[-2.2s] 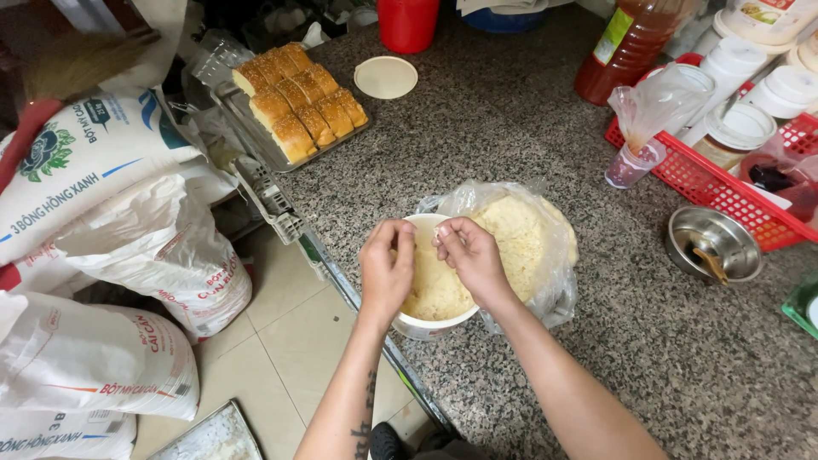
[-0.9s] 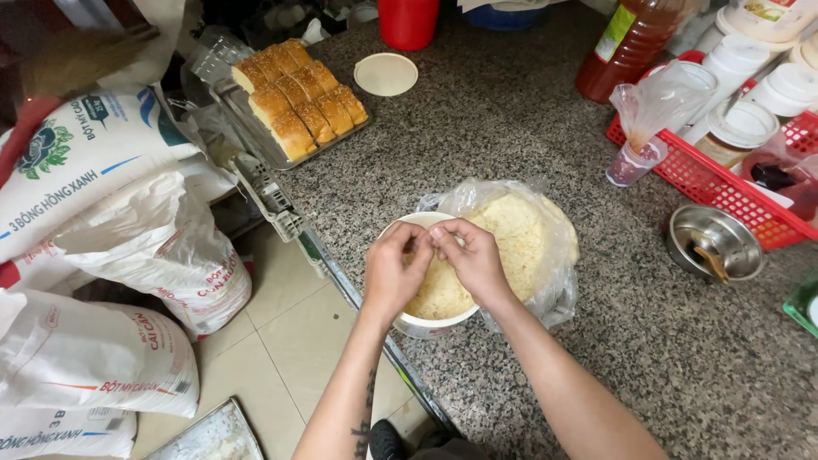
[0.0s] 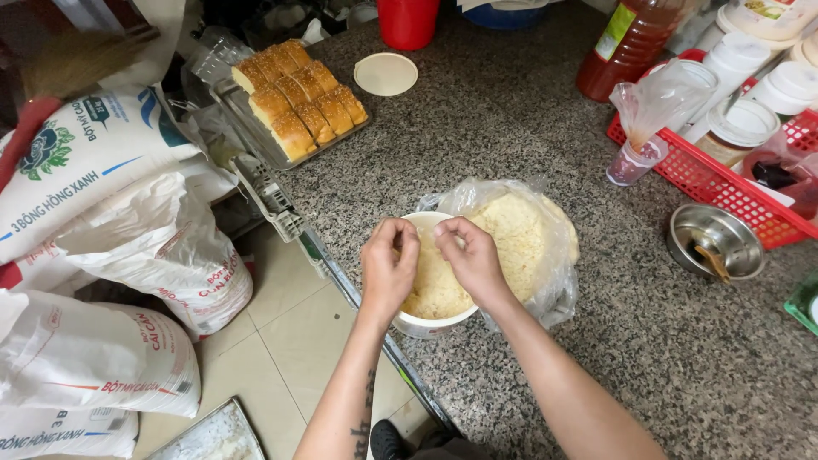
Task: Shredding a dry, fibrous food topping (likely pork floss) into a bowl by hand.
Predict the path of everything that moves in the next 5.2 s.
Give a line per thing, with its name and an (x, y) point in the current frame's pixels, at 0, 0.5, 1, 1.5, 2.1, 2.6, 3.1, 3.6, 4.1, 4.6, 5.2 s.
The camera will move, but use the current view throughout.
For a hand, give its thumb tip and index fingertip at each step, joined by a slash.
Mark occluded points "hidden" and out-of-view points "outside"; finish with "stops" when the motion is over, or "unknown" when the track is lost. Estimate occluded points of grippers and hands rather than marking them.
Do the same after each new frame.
clump of pale yellow floss: (458, 240) (454, 245) (435, 244) (433, 235) (450, 237) (450, 238) (450, 236) (452, 237) (453, 237) (456, 236) (447, 241)
left hand: (412, 231)/(416, 237) (428, 246)/(428, 234) (429, 244)/(429, 247) (418, 234)/(422, 235) (423, 235)/(425, 239) (421, 234)/(422, 240) (423, 238)/(425, 241) (415, 234)/(418, 238) (414, 231)/(420, 235) (411, 230)/(421, 231) (418, 231)/(422, 238)
right hand: (438, 233)/(435, 234) (463, 211)/(442, 207) (438, 234)/(429, 218) (441, 234)/(432, 225) (437, 235)/(430, 230) (435, 235)/(430, 235) (439, 231)/(431, 233) (441, 231)/(434, 234) (441, 232)/(433, 236) (444, 230)/(435, 233) (459, 218)/(438, 211)

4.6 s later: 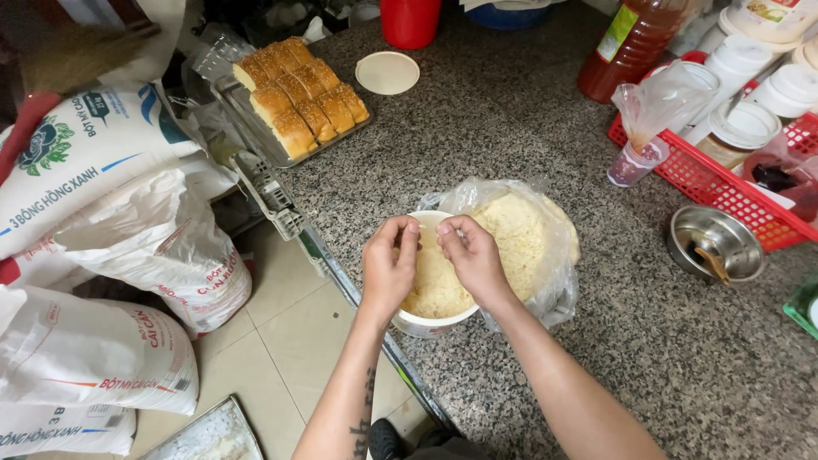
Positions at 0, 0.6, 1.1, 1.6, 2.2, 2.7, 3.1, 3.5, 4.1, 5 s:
clump of pale yellow floss: (458, 235) (449, 240) (445, 232) (457, 234) (456, 235) (455, 236) (460, 236) (454, 237) (435, 235) (454, 238)
right hand: (445, 230)/(437, 232) (461, 218)/(439, 210) (449, 236)/(439, 214) (441, 231)/(436, 230) (439, 232)/(436, 231) (437, 233)/(431, 229) (443, 229)/(436, 227) (439, 236)/(434, 228) (445, 241)/(441, 211) (441, 230)/(432, 233)

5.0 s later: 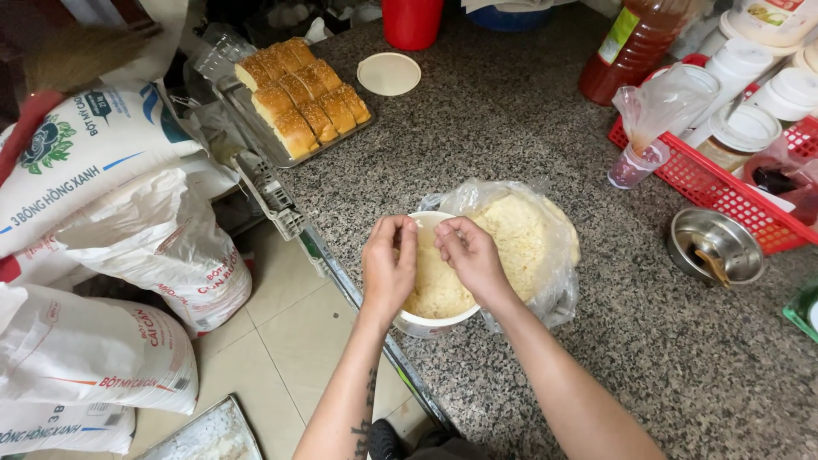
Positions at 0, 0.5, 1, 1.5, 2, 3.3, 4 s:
clump of pale yellow floss: (456, 236) (458, 235) (460, 234) (468, 231) (460, 234) (429, 234) (459, 233)

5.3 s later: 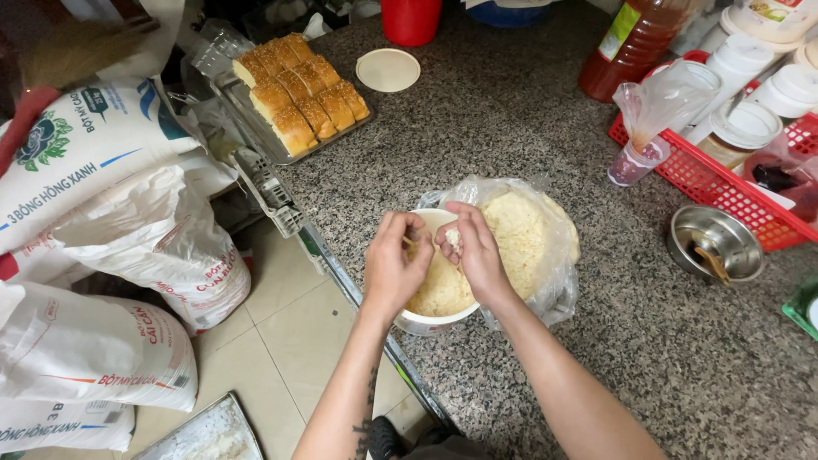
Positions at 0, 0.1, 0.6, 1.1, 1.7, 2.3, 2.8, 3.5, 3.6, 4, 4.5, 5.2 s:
clump of pale yellow floss: (452, 238) (448, 240) (451, 236) (455, 234) (457, 233) (460, 232) (457, 235) (462, 236) (456, 234) (445, 231) (441, 209) (445, 213)
left hand: (428, 238)/(423, 231) (436, 240)/(432, 232) (426, 234)/(432, 231) (431, 237)/(431, 238) (421, 227)/(424, 229) (417, 226)/(421, 236) (428, 233)/(428, 237) (420, 232)/(421, 230) (425, 237)/(423, 223) (432, 235)/(433, 235) (429, 210)/(431, 213) (429, 203)/(433, 207)
right hand: (466, 212)/(447, 206) (458, 217)/(441, 207) (434, 237)/(428, 234) (439, 234)/(434, 233) (441, 235)/(440, 219) (445, 228)/(437, 230) (441, 229)/(435, 229) (438, 239)/(447, 221) (451, 243)/(454, 209) (448, 235)/(445, 210) (440, 216)/(434, 184) (453, 217)/(446, 186)

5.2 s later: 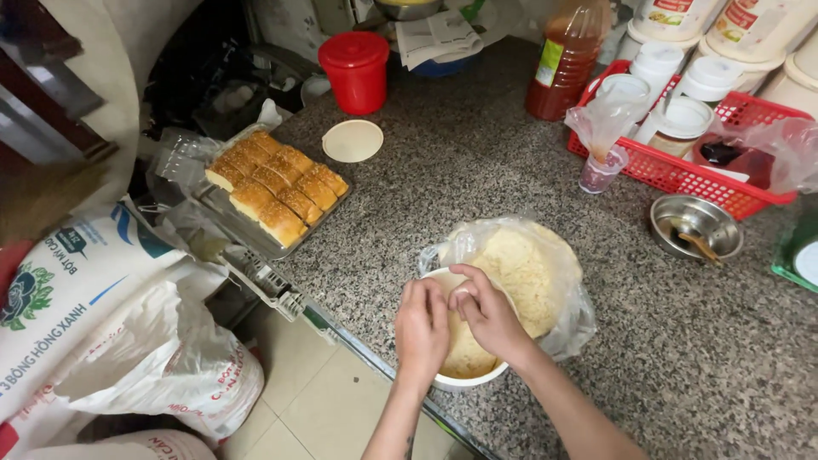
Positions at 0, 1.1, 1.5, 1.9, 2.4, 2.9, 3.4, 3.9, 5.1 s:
clump of pale yellow floss: (455, 298) (460, 290) (456, 295) (483, 283) (464, 293) (450, 295) (451, 291) (475, 289) (454, 295)
left hand: (439, 293)/(443, 294) (446, 295)/(452, 292) (450, 304)/(450, 305) (431, 295)/(435, 295) (454, 303)/(449, 292) (440, 295)/(443, 295) stops
right hand: (463, 299)/(450, 271) (461, 291)/(452, 292) (456, 296)/(451, 294) (470, 283)/(463, 282) (467, 304)/(457, 271) (467, 291)/(454, 268) (458, 291)/(452, 292) (461, 292)/(456, 291) (469, 292)/(453, 267)

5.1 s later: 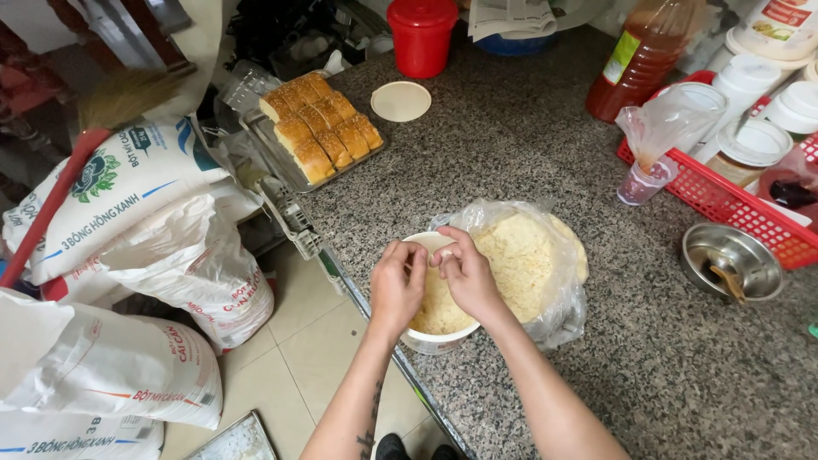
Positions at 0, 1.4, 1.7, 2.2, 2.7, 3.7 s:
right hand: (451, 258)/(440, 230) (442, 257)/(432, 252) (452, 248)/(443, 249) (456, 244)/(446, 248) (440, 254)/(435, 254) (443, 252)/(436, 255)

